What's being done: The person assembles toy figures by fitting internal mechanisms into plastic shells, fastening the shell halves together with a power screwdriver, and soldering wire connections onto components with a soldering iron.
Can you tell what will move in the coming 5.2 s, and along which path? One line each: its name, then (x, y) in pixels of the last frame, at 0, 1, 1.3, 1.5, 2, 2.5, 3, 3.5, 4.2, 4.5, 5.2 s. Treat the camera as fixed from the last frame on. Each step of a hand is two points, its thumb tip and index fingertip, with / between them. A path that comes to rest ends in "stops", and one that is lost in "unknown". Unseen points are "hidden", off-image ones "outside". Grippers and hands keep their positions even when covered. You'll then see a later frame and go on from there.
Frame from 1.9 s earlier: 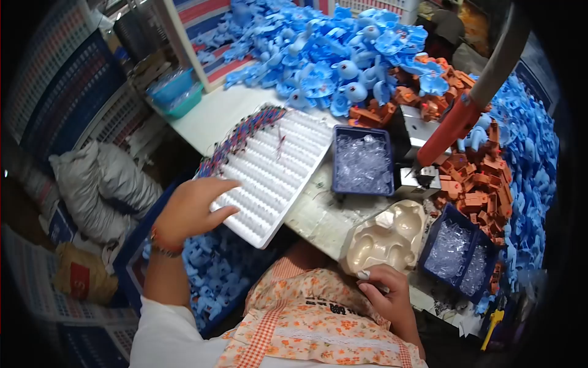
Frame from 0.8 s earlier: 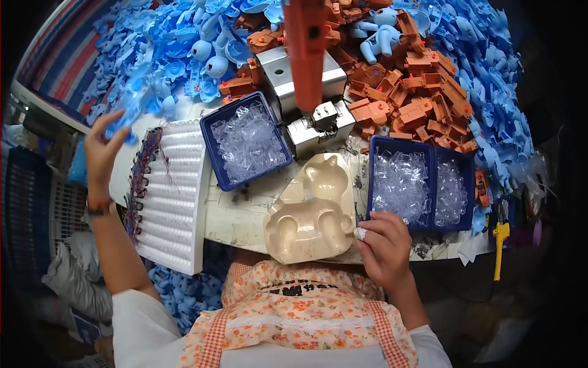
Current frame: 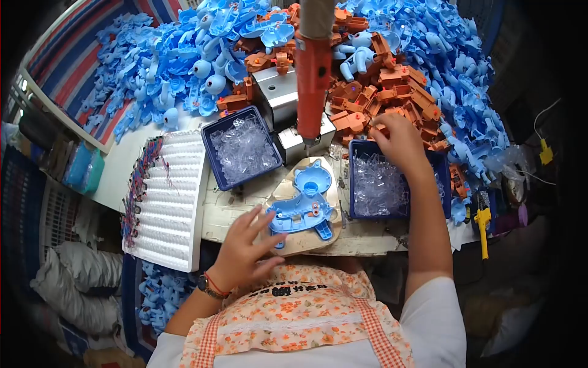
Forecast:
orange toy mechanism: (379, 130) (285, 219) (274, 219) (274, 219) (277, 220) (291, 200) (312, 199) (280, 211) stops
yellow soldering iron: (482, 219) (482, 219) (482, 219) (482, 219) (482, 219) (482, 219) (482, 219) (486, 220) (465, 206) (448, 197) (425, 201)
small wired LED assembly: hidden hidden hidden hidden hidden hidden hidden hidden (157, 143) (140, 165) (139, 171)
left hand: (278, 256)/(281, 233) (277, 210)/(305, 205) (285, 232)/(279, 200) (289, 237)/(282, 203) (284, 245)/(287, 214) (287, 225)/(285, 202) (300, 230)/(295, 195) (229, 225)/(225, 209) (158, 151)/(155, 153) (138, 156)/(141, 157) (132, 163)/(133, 163)
right hand: (372, 136)/(378, 128) (332, 214)/(321, 204) (311, 219)/(312, 204) (305, 217)/(309, 208) (308, 240)/(311, 208) (326, 204)/(328, 179) (452, 219)/(460, 210) (489, 220)/(493, 218) (477, 214)/(476, 202) (463, 206)/(460, 187) (444, 206)/(438, 185)

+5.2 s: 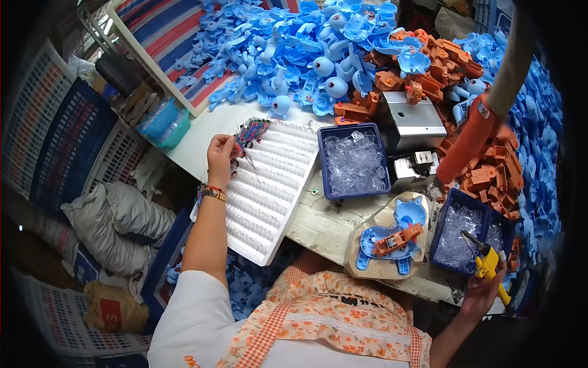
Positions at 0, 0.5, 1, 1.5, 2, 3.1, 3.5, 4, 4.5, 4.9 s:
yellow soldering iron: (488, 265) (478, 261) (478, 264) (418, 254) (387, 237) (387, 255) (417, 252) (384, 237) (361, 239) (387, 236)
small wired LED assembly: (236, 148) (232, 145) (222, 134) (328, 254) (346, 260) (336, 243) (342, 237) (349, 258) (356, 284) (351, 259)
left hand: (230, 137)/(231, 138) (221, 135)/(222, 135) (207, 125)/(210, 119) (311, 233)/(322, 229) (325, 251)/(335, 243) (320, 242)/(326, 244) (323, 243)/(332, 244) (339, 260)/(342, 254) (345, 283)/(349, 278) (342, 263)/(344, 260)
right hand: (500, 275)/(502, 254) (491, 270)/(490, 249) (488, 279)/(492, 258) (384, 291)/(395, 269) (364, 262)/(364, 248) (365, 261)/(371, 257) (384, 257)/(389, 248) (356, 266)/(361, 251) (358, 260)/(352, 251) (366, 261)/(371, 250)

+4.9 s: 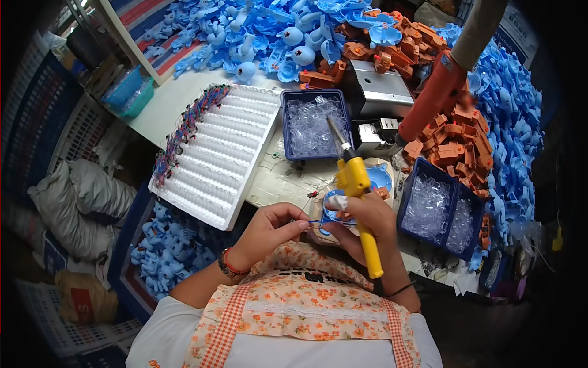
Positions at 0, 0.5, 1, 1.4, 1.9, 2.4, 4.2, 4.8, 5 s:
yellow soldering iron: (355, 178) (341, 193) (343, 188) (345, 188) (398, 209) (409, 239) (381, 269) (387, 268) (398, 265)
small wired LED assembly: (315, 219) (302, 222) (311, 222) (308, 226) (302, 201) (339, 214) hidden (344, 227) (344, 226)
left hand: (305, 225)/(307, 221) (298, 215)/(300, 213) (305, 232)/(306, 219) (302, 233)/(303, 228) (297, 204)/(298, 202) (333, 218)/(334, 216) unknown
right hand: (331, 221)/(336, 206) (321, 230)/(328, 225) (312, 229)/(324, 222) (312, 231)/(323, 217) (376, 255)/(391, 217) (427, 247)/(426, 227) (362, 288)/(392, 275) (370, 289)/(402, 271) (389, 290)/(418, 261)

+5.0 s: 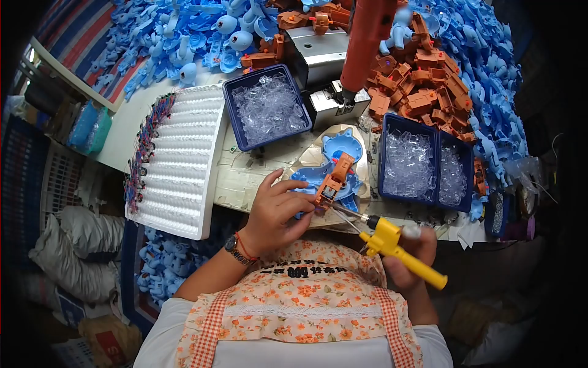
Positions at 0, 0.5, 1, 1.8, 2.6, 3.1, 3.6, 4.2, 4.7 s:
yellow soldering iron: (386, 238) (397, 226) (373, 230) (373, 229) (386, 226) (389, 229) (393, 228) (384, 234) (383, 235)
small wired LED assembly: (317, 207) (317, 202) (317, 199) (318, 199) (277, 204) (277, 195) (305, 189) (325, 210) (324, 210)
left hand: (308, 212)/(309, 210) (311, 206)/(310, 202) (313, 202)/(310, 198) (314, 203)/(310, 201) (269, 198)/(268, 190) (270, 193)/(274, 186) (300, 191)/(303, 180) (317, 210)/(319, 205) (316, 207)/(318, 203)
right hand: (381, 268)/(408, 228) (416, 238)/(423, 213) (372, 244)/(395, 229) (377, 244)/(395, 230) (393, 239)/(411, 225) (394, 243)/(415, 226) (399, 245)/(416, 228) (385, 247)/(407, 233) (384, 250)/(405, 237)

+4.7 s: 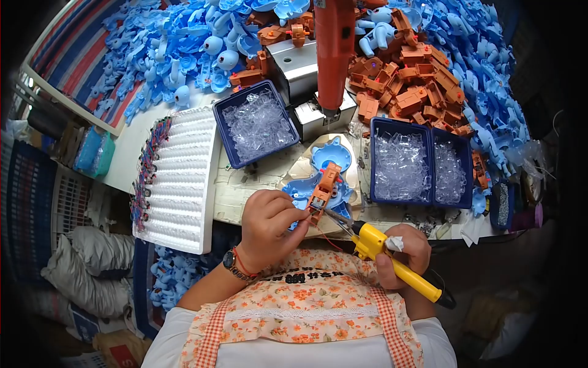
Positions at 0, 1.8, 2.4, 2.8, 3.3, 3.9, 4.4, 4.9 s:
orange toy mechanism: (322, 193) (322, 193) (322, 193) (323, 190) (311, 174) (311, 167) (308, 176) (312, 173)
yellow soldering iron: (370, 242) (373, 241) (372, 241) (386, 235) (405, 226) (395, 221) (397, 219) (385, 220)
right hand: (372, 257)/(392, 244) (374, 256)/(396, 242) (373, 255)/(394, 240) (387, 250)/(406, 237) (409, 242)/(425, 226) (399, 232)/(416, 221) (400, 230)/(417, 218) (388, 231)/(404, 218)

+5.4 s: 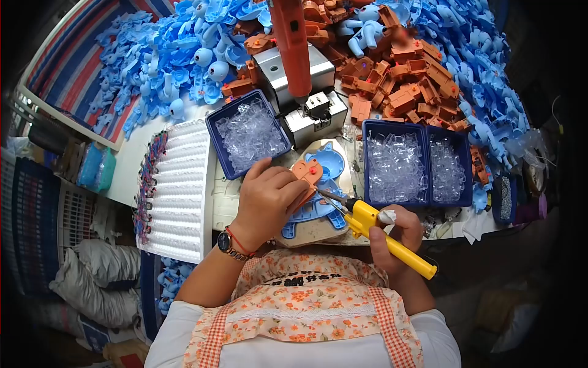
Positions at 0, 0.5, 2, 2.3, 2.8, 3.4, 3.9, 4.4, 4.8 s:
yellow soldering iron: (363, 219) (361, 220) (381, 218) (420, 213) (427, 220) (360, 220) stops
right hand: (366, 229)/(384, 216) (363, 230)/(381, 216) (384, 230)/(402, 217) (432, 222)/(442, 211) (438, 229)/(448, 219) (361, 231)/(380, 218) (363, 230)/(383, 218) stops

